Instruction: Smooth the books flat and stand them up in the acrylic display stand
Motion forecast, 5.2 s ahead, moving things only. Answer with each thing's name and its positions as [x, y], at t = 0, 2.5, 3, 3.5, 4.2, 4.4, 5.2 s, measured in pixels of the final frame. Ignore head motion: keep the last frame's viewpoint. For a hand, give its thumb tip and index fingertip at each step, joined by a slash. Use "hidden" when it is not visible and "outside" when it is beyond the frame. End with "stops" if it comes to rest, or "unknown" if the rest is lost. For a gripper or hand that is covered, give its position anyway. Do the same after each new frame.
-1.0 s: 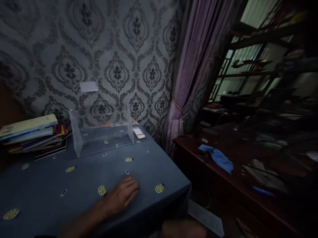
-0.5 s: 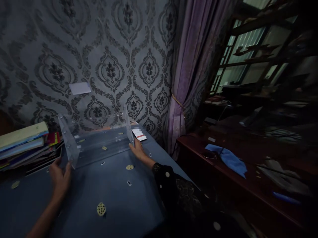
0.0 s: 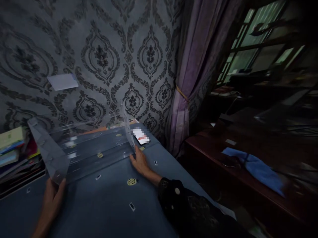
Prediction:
cream and green paperback book: [9, 139] hidden hidden [82, 234] [99, 227] [98, 225] [98, 225]
right hand: [130, 155]/[131, 144] [105, 187]/[99, 186] [106, 178]/[101, 179] [104, 200]/[99, 201] [117, 188]/[112, 189] [115, 186]/[110, 186] [115, 182]/[110, 182]

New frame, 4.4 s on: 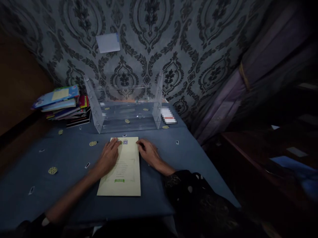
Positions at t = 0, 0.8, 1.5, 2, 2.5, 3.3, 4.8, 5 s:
left hand: [116, 150]/[121, 143] [130, 149]/[135, 140] [130, 147]/[134, 140] [129, 147]/[134, 140] [123, 147]/[128, 141] [114, 145]/[115, 141] [129, 144]/[135, 139] [131, 144]/[137, 138]

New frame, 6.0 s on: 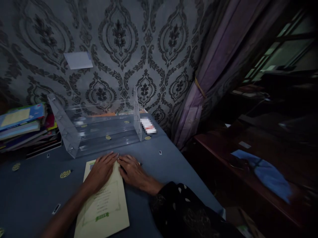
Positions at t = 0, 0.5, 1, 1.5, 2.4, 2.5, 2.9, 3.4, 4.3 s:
cream and green paperback book: [103, 196] [103, 196] [103, 196] [103, 194] [103, 188] stops
left hand: [111, 165]/[120, 156] [111, 164]/[120, 156] [111, 165]/[120, 156] [111, 162]/[119, 154] [111, 161]/[119, 153] [111, 162]/[120, 154] [113, 167]/[122, 158] [114, 173]/[124, 163] [112, 187]/[126, 177]
right hand: [119, 168]/[116, 164] [119, 173]/[116, 167] [120, 237]/[117, 189] [123, 225]/[118, 190] [125, 218]/[118, 187] [124, 219]/[118, 187] [125, 219]/[118, 188] [124, 222]/[119, 188] [125, 225]/[122, 179]

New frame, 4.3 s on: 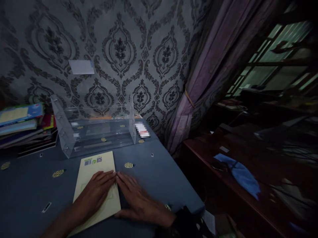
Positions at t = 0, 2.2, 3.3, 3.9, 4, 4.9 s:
left hand: [105, 186]/[119, 176] [87, 176]/[95, 168] [83, 167]/[87, 161] [96, 163]/[100, 157] [100, 162]/[105, 156] [111, 169]/[118, 164]
right hand: [116, 220]/[115, 177] outside/[87, 228] [105, 165]/[105, 155] [111, 156]/[107, 150] [111, 153]/[107, 149] [110, 156]/[105, 152]

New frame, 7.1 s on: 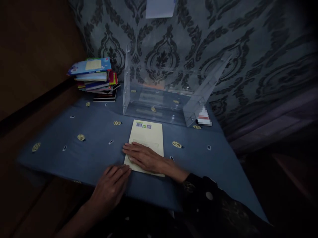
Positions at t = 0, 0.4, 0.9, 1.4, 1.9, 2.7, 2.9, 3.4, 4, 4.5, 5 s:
cream and green paperback book: [146, 146] [146, 146] [146, 146] [150, 153] [169, 145] [157, 150] [159, 149] [160, 152] stops
left hand: [124, 177]/[135, 170] [127, 169]/[134, 162] [137, 142]/[137, 133] [152, 138]/[147, 131] [145, 145]/[158, 143] [140, 133]/[143, 127] [141, 132]/[144, 126] [150, 131]/[154, 127] [166, 133]/[173, 130] [166, 132]/[175, 130] [165, 134]/[177, 133]
right hand: [129, 159]/[120, 151] [136, 133]/[131, 125] [152, 141]/[156, 129] [159, 151]/[167, 135] [185, 149]/[177, 140] [167, 146]/[165, 137] [167, 147]/[165, 137] [167, 147]/[165, 137] [166, 147]/[165, 137] [170, 146]/[167, 136] [176, 138]/[172, 127]

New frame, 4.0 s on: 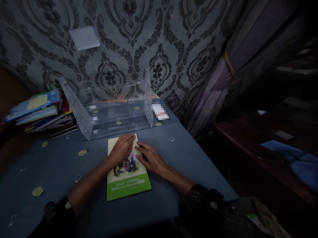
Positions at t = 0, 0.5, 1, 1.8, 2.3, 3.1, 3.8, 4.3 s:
left hand: [132, 143]/[137, 137] [132, 142]/[139, 137] [132, 144]/[141, 139] [133, 151]/[142, 147] [134, 155]/[143, 150] [135, 163]/[145, 159] [136, 199]/[152, 192] [118, 208]/[132, 197]
right hand: [136, 156]/[132, 147] [138, 154]/[133, 145] [140, 144]/[134, 136] [137, 143]/[132, 139] [138, 143]/[132, 139] [137, 144]/[131, 140] [135, 146]/[131, 140] [135, 148]/[132, 141]

